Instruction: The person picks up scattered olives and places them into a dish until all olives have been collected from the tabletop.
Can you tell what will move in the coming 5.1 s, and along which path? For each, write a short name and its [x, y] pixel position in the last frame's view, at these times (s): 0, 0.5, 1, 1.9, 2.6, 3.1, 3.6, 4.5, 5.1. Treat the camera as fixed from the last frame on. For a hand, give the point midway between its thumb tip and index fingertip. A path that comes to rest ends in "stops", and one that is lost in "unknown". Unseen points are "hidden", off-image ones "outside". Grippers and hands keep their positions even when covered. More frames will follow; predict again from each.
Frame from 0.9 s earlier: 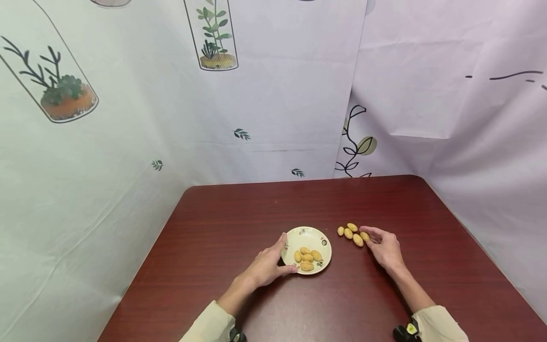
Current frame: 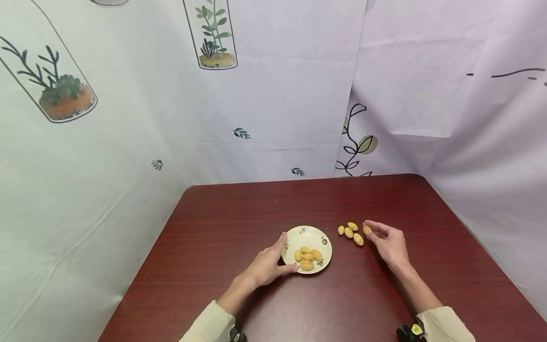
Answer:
yellow olive: [367, 230] [348, 232] [327, 248] [315, 263] stops
right hand: [364, 228] [345, 230] [323, 249] [315, 263] [323, 250] [346, 232] [355, 235] stops

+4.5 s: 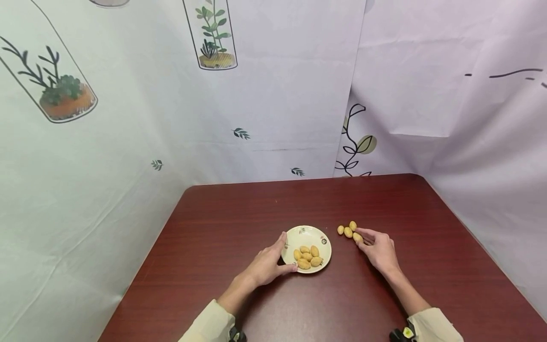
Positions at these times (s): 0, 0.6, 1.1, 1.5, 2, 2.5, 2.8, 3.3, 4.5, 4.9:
yellow olive: [357, 237] [358, 238] [354, 236] [341, 235] [326, 239] [321, 245] [321, 247] stops
right hand: [356, 237] [355, 237] [351, 235] [337, 235] [322, 240] [317, 248] [317, 249] [322, 243] [342, 233] [343, 234]

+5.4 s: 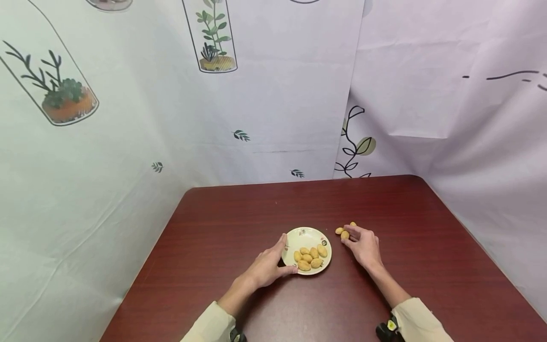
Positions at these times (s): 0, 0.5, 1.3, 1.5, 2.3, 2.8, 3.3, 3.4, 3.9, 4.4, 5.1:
yellow olive: [345, 235] [346, 234] [321, 237] [316, 240] [309, 244] stops
right hand: [342, 235] [344, 233] [317, 239] [312, 242] [303, 246] [307, 242] [331, 226] [335, 224] [352, 222] stops

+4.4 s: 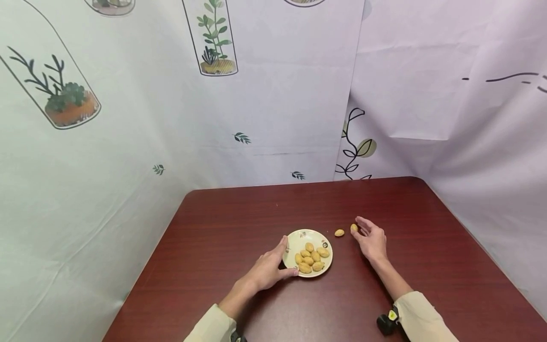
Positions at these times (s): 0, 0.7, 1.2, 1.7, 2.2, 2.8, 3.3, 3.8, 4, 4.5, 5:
yellow olive: [354, 228] [353, 228] [354, 228] [354, 228] [342, 227] [320, 237] [316, 242] stops
right hand: [354, 225] [352, 227] [351, 227] [352, 228] [339, 227] [316, 238] [311, 244] [309, 244] [309, 245] [318, 236] [346, 222]

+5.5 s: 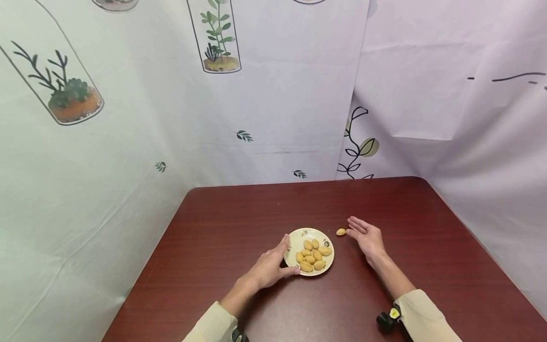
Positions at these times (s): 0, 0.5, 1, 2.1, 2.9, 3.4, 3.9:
yellow olive: [341, 232] [341, 232] [341, 232] [336, 231] [311, 236] [304, 242] [303, 244]
right hand: [348, 226] [341, 228] [339, 231] [334, 230] [309, 239] [302, 245] [300, 248]

